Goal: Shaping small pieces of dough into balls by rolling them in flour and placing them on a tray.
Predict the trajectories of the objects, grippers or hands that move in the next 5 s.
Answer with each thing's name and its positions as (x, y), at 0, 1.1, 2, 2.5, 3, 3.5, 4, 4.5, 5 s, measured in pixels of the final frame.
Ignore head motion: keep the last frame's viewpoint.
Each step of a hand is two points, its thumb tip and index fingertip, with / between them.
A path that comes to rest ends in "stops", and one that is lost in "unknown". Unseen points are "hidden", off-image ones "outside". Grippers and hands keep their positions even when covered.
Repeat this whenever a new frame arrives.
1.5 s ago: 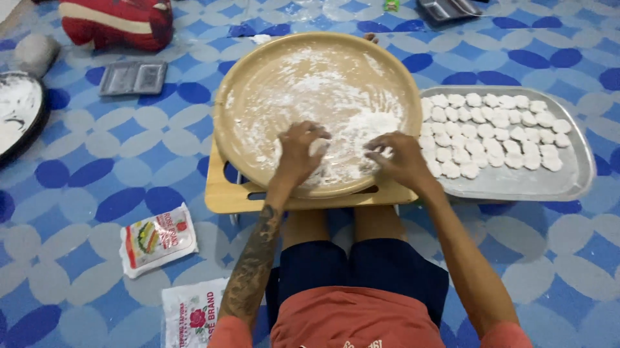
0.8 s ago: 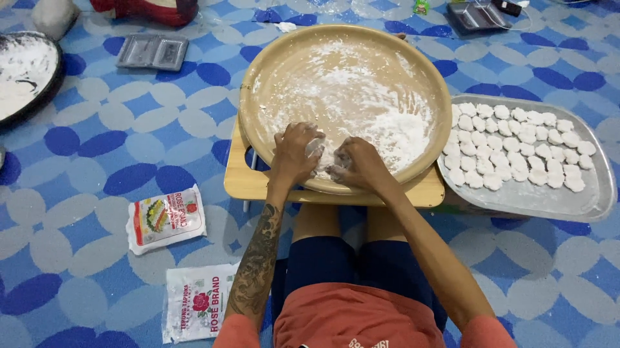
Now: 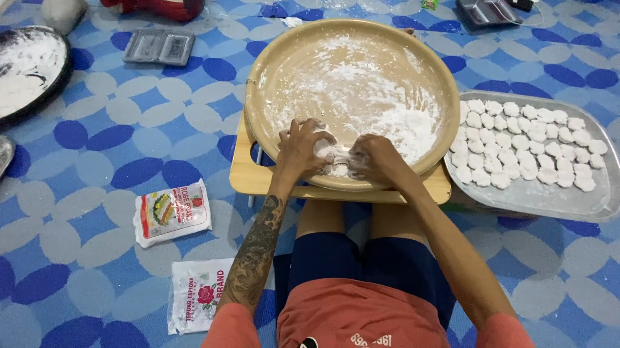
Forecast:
small white dough piece: hidden (367, 150) (362, 149) (415, 144) (414, 140) (384, 141) (384, 142) (388, 138) (385, 134)
left hand: (329, 162)/(330, 143) (330, 163)/(331, 143) (333, 154)/(335, 135) (333, 150)/(337, 124) (363, 141)/(371, 123) (369, 146)/(374, 133) (368, 149)/(372, 138) (360, 185)/(369, 152) (373, 150)/(383, 131)
right hand: (353, 164)/(354, 157) (371, 156)/(371, 145) (365, 151)/(361, 149) (421, 146)/(418, 140) (417, 149)/(415, 138) (387, 149)/(391, 136) (390, 143)/(393, 140) (392, 145)/(394, 138) (388, 131)/(393, 124)

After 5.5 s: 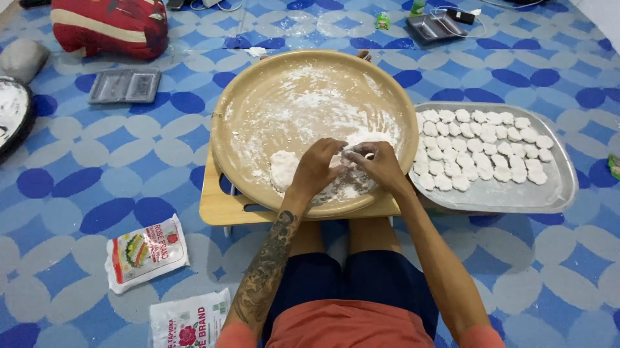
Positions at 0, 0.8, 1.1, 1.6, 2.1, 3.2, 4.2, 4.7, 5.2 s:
left hand: (344, 166)/(345, 147) (340, 158)/(340, 148) (344, 163)/(344, 145) (346, 166)/(345, 144) (350, 163)/(345, 149) (343, 153)/(346, 147) (337, 148)/(340, 145) (345, 156)/(344, 150) (342, 153)/(339, 148)

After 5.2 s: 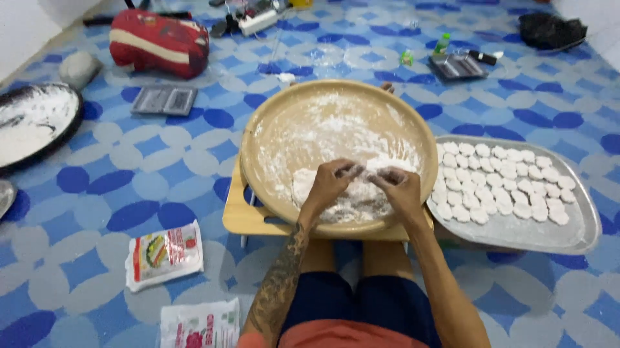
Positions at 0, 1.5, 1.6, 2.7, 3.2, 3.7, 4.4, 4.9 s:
small white dough piece: (366, 172) (387, 179) (389, 182) (396, 189) (393, 185) (363, 170) (366, 167) (368, 169)
right hand: (367, 180)/(375, 176) (385, 192)/(383, 182) (387, 189)/(386, 182) (411, 190)/(396, 190) (394, 192)/(391, 185) (365, 177)/(371, 169) (368, 174)/(375, 167) (370, 171)/(376, 167)

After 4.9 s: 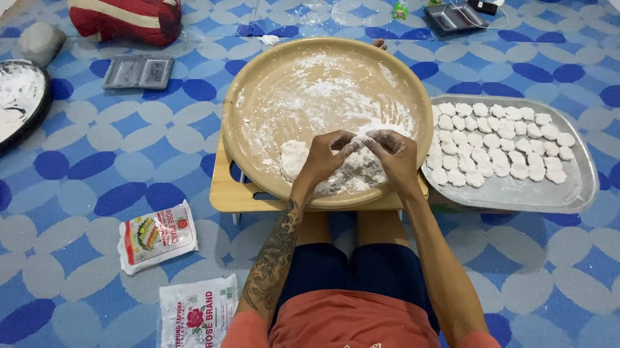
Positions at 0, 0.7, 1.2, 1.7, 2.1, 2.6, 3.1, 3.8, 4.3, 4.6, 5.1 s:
left hand: (357, 143)/(358, 137) (355, 146)/(357, 147) (352, 139)/(352, 135) (355, 140)/(351, 130) (357, 142)/(355, 132) (356, 150)/(354, 136) (353, 141)/(352, 140) (355, 145)/(351, 144) (354, 140)/(351, 140) (359, 156)/(358, 142) (356, 150)/(354, 144)

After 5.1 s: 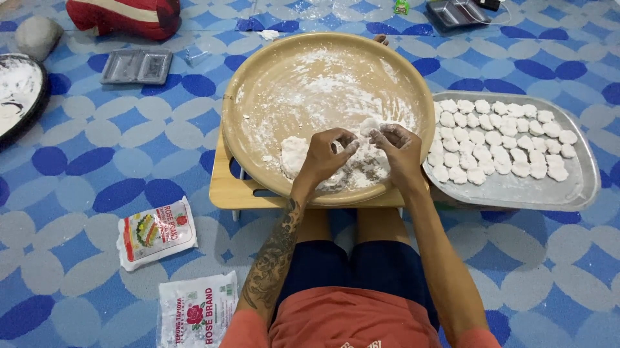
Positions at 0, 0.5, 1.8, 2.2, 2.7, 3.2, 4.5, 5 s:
small white dough piece: (368, 130) (361, 137) (360, 134) (361, 134) (362, 133) (359, 135) (368, 155) (364, 143)
left hand: (357, 146)/(355, 140) (354, 143)/(354, 135) (356, 140)/(355, 128) (356, 140)/(354, 126) (358, 147)/(354, 124) (358, 143)/(353, 128) (340, 133)/(343, 118) (356, 142)/(359, 136)
right hand: (372, 133)/(378, 130) (362, 142)/(365, 138) (362, 139)/(365, 136) (367, 137)/(371, 134) (367, 136)/(372, 131) (362, 141)/(369, 137) (367, 157)/(367, 152) (359, 156)/(372, 137)

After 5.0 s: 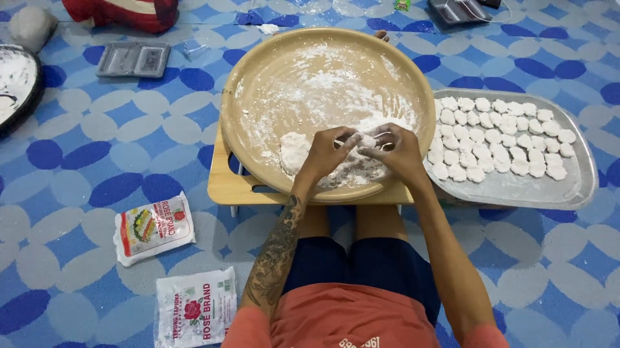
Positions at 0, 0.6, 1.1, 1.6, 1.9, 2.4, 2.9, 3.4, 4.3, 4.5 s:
small white dough piece: (365, 141) (365, 139) (362, 133) (361, 133) (362, 129) (376, 130) (487, 151) (499, 160) (492, 168) (492, 168)
left hand: (358, 140)/(361, 134) (359, 141)/(360, 134) (358, 137)/(358, 131) (359, 136)/(357, 129) (357, 134)/(355, 126) (368, 136)/(367, 126) (471, 155)/(470, 150) (478, 162)/(482, 158) (300, 168)/(299, 136) (296, 179)/(296, 136)
right hand: (360, 155)/(373, 135) (366, 145)/(371, 137) (364, 139)/(369, 136) (362, 142)/(367, 137) (363, 136)/(369, 130) (376, 139)/(382, 131) (486, 156)/(492, 148) (498, 163)/(505, 156) (326, 176)/(326, 153) (318, 176)/(322, 159)

